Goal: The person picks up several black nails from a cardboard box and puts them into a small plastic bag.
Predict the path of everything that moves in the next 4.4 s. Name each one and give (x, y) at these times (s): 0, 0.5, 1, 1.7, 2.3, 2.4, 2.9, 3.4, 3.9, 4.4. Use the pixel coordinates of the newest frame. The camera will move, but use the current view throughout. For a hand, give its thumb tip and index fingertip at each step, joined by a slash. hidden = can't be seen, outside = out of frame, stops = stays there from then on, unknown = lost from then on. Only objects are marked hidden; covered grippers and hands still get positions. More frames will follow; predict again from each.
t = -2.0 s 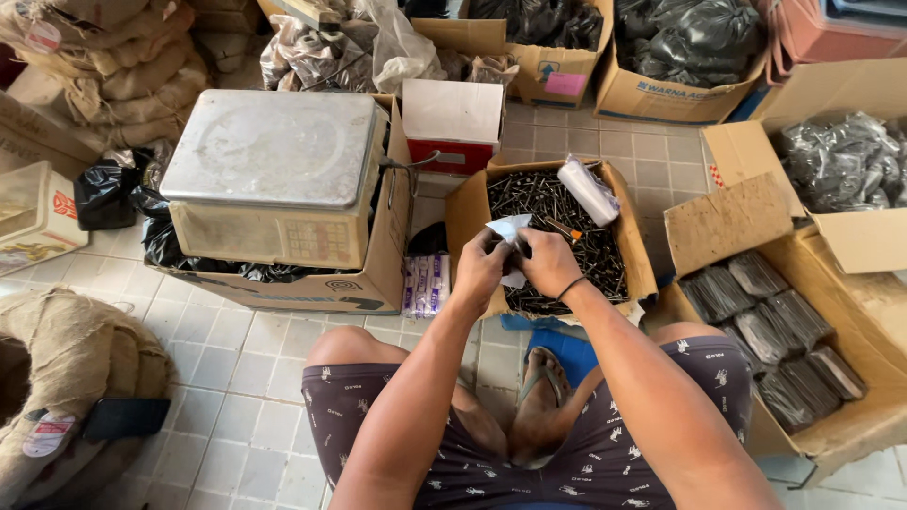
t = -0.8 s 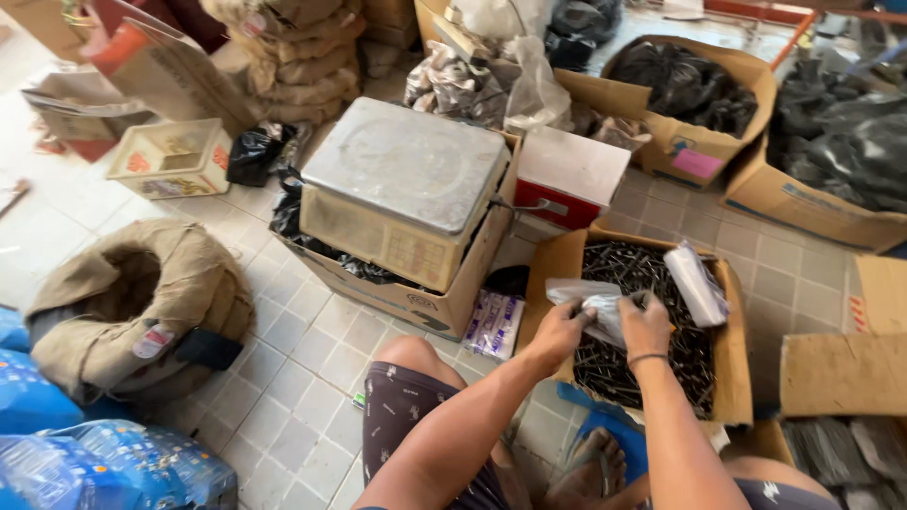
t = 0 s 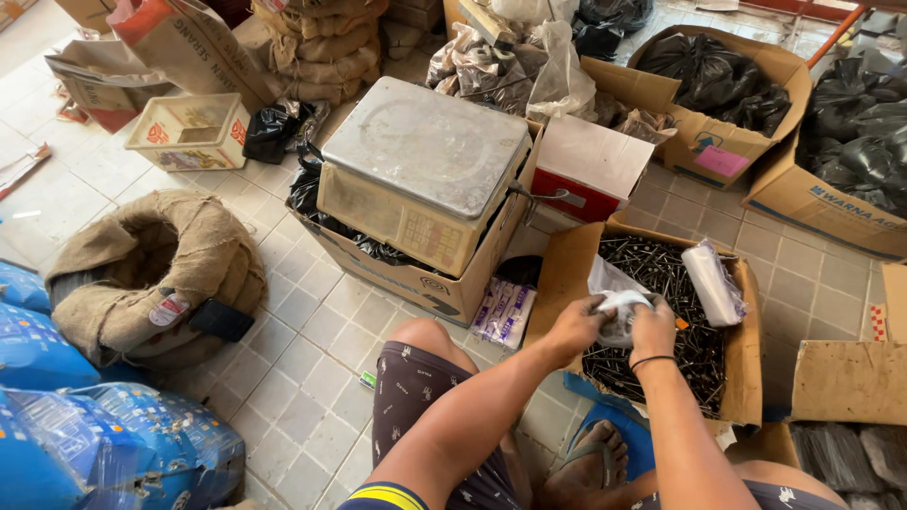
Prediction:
small clear plastic bag: (615, 300) (594, 290) (628, 312) (611, 310) (607, 311) (621, 321) (618, 312) (614, 299) (620, 307) (600, 304)
left hand: (633, 317)/(630, 305) (600, 295)/(592, 295) (641, 320)/(644, 318) (603, 326)/(594, 314) (600, 317)/(597, 304) (617, 317)/(624, 311) (618, 320)/(607, 308) (604, 316)/(594, 299) (632, 309)/(619, 294) (601, 299)/(594, 299)
right hand: (630, 303)/(628, 298) (599, 308)/(638, 284) (635, 326)/(652, 315) (635, 327)/(636, 314) (613, 328)/(622, 308) (635, 333)/(640, 320) (636, 328)/(652, 310) (627, 309)/(629, 301) (628, 317)/(649, 307) (616, 321)/(622, 303)

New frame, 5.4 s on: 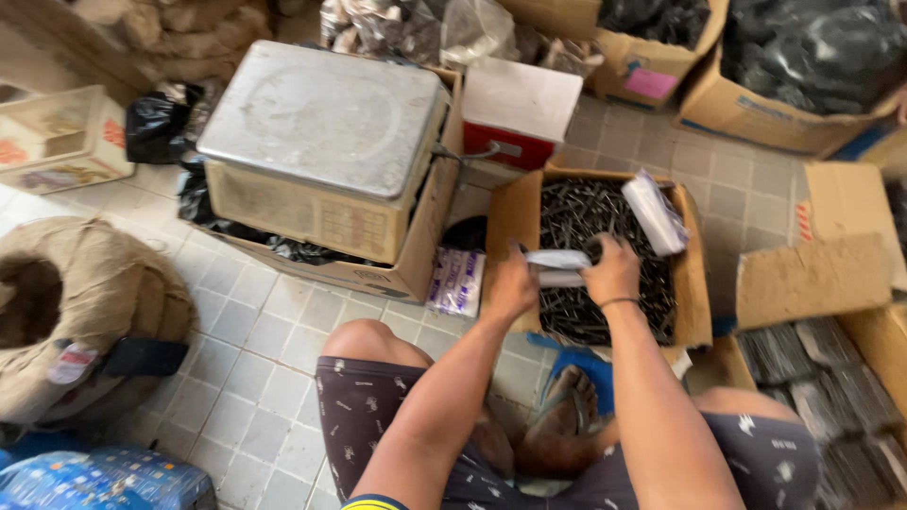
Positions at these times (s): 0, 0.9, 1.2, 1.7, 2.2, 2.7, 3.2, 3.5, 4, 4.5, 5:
small clear plastic bag: (557, 265) (550, 237) (552, 238) (552, 238) (550, 240) (554, 241) (571, 253) (583, 267) (591, 264) (607, 279) (607, 279)
bunch of black nails: hidden hidden hidden hidden hidden hidden (615, 275) (637, 279) (626, 267) (573, 264) (560, 263)
left hand: (542, 264)/(520, 245) (514, 247)/(516, 243) (519, 247)/(519, 245) (519, 246)/(522, 242) (516, 244)/(516, 244) (520, 242)/(521, 240) (539, 255)/(522, 244) (563, 271)/(546, 258) (576, 262)/(562, 239) (570, 214)/(581, 209) (561, 215)/(568, 211)
right hand: (579, 266)/(591, 242) (545, 278)/(573, 244) (551, 272)/(567, 259) (551, 278)/(555, 288) (550, 283)/(554, 291) (566, 288)/(573, 292) (604, 291)/(614, 305) (621, 276)/(619, 279) (610, 267)/(612, 272) (557, 293)/(566, 287) (545, 285)/(548, 285)

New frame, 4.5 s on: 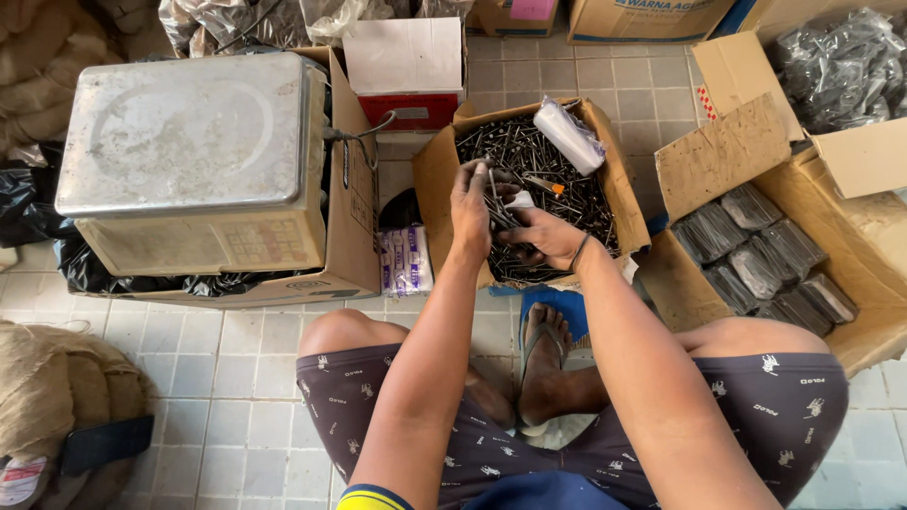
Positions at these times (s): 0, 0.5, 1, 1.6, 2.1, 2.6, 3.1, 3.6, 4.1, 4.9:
small clear plastic bag: (517, 203) (517, 203) (517, 203) (517, 203) (517, 203) (517, 203) (517, 203) (499, 192) (520, 174) (522, 181)
bunch of black nails: (500, 208) (489, 211) (519, 198) (480, 226) (484, 227) (487, 191) (554, 203) (509, 234) (512, 225) (521, 224)
left hand: (482, 159)/(491, 152) (475, 164)/(481, 158) (440, 174)/(445, 156) (470, 161)/(470, 151) (489, 170)/(504, 183) (424, 174)/(460, 178) (477, 191)/(468, 188) (493, 213)/(490, 192) (507, 211)/(510, 195) (510, 220)/(510, 199)
right hand: (495, 241)/(501, 233) (481, 237)/(484, 236) (502, 200)/(505, 207) (471, 242)/(480, 243) (464, 241)/(473, 244) (454, 183)/(466, 202) (538, 194)/(538, 205) (491, 242)/(494, 239) (504, 226)/(502, 220) (513, 206)/(516, 200)

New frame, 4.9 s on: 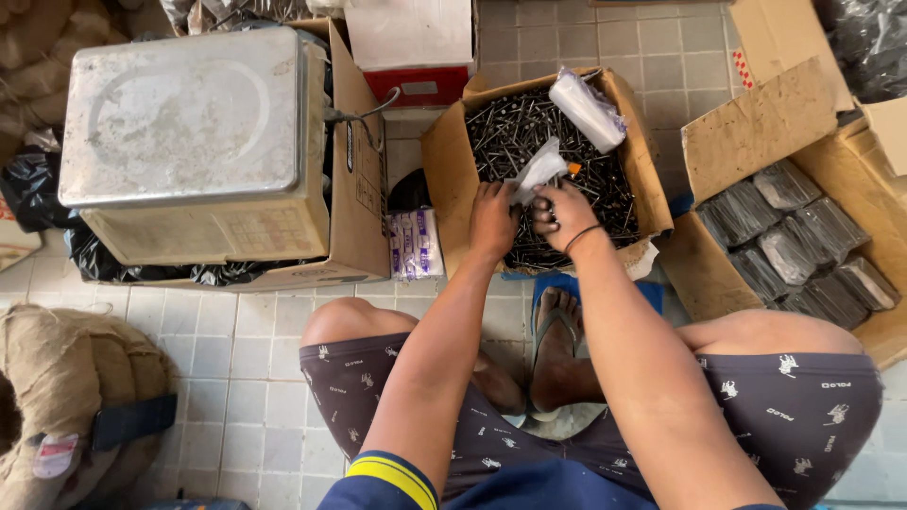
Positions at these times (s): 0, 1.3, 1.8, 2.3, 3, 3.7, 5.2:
small clear plastic bag: (539, 170) (531, 192) (532, 203) (522, 191) (505, 189) (506, 189) (525, 179)
left hand: (526, 202)/(526, 180) (525, 201)/(514, 197) (523, 203)/(513, 197) (518, 203)/(508, 193) (490, 193)/(483, 195) (495, 193)/(485, 195) (534, 174)/(531, 161)
right hand: (529, 188)/(533, 181) (531, 212)/(534, 212) (534, 195)/(552, 191) (546, 161)/(550, 159) (535, 192)/(584, 191) (555, 211)/(557, 194) (571, 159)/(571, 163)

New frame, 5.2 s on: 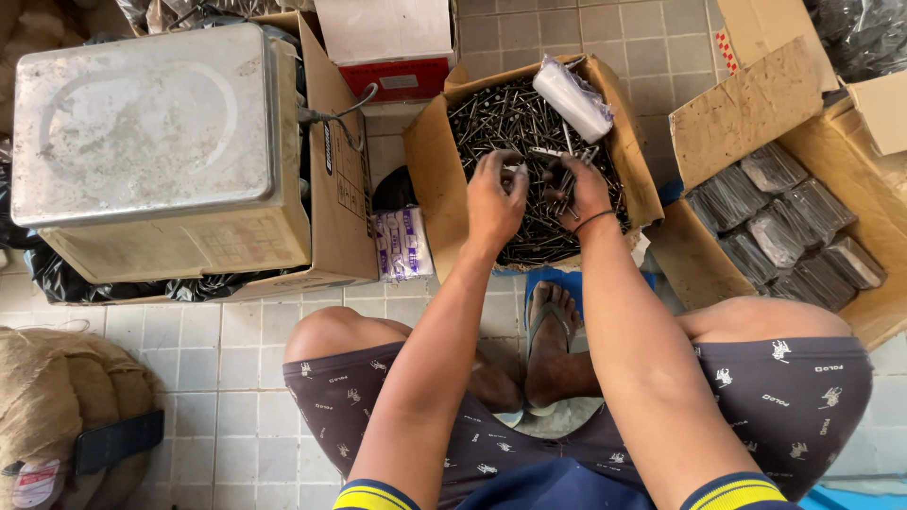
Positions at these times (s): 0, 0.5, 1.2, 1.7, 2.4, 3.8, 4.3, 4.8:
small clear plastic bag: (516, 176) (510, 183) (502, 194) stops
bunch of black nails: (561, 178) (557, 156) (573, 155) (608, 149) (573, 157) (515, 183) (488, 152) (515, 149)
left hand: (524, 169)/(521, 156) (537, 167)/(535, 164) (563, 183)/(550, 181) (547, 211)/(546, 200) (525, 146)/(514, 150) (522, 156)/(516, 185) (466, 146)/(476, 165) (497, 152)/(509, 180)
right hand: (561, 151)/(561, 156) (531, 147)/(535, 150) (597, 100)/(592, 107) (654, 106)/(642, 116) (577, 114)/(575, 124) (500, 213)/(505, 203) (463, 171)/(485, 147) (491, 143)/(502, 167)

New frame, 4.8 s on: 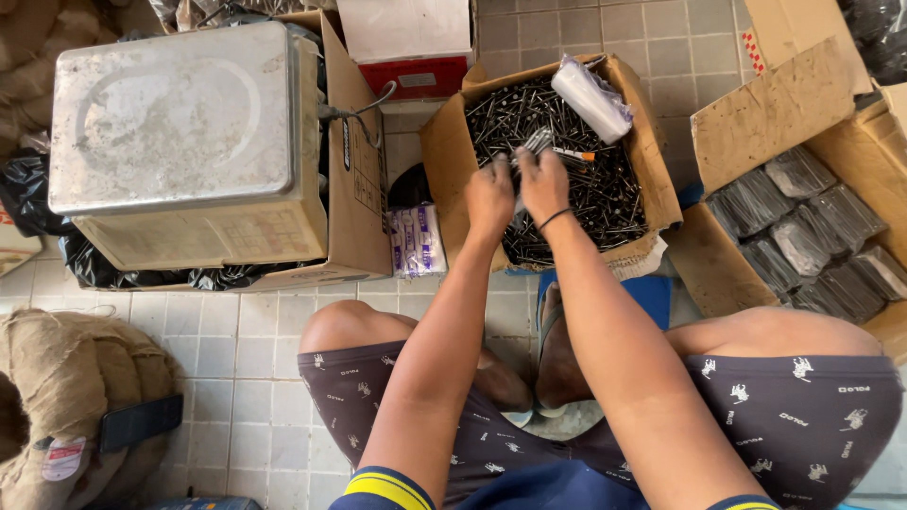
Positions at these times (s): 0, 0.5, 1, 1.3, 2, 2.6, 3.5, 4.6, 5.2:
small clear plastic bag: (513, 188) (513, 185) (513, 181) (526, 186) (527, 191) (527, 193) (533, 196) (531, 201) (537, 207)
bunch of black nails: (530, 147) (524, 200) (544, 208) (548, 217) hidden hidden hidden hidden hidden
left hand: (512, 149)/(523, 178) (508, 190)/(501, 185) (540, 188)/(533, 172) (542, 205)/(532, 180) (525, 217)/(516, 204) (515, 204)/(503, 204) (533, 212)/(517, 205) (530, 223)/(504, 206) (530, 220)/(510, 222)
right hand: (506, 141)/(517, 165) (496, 181)/(502, 207) (515, 211)/(523, 230) (527, 200)/(533, 210) (520, 194)/(532, 202) (511, 193)/(514, 195) (542, 189)/(550, 178) (520, 223)/(519, 217) (526, 210)/(534, 206)

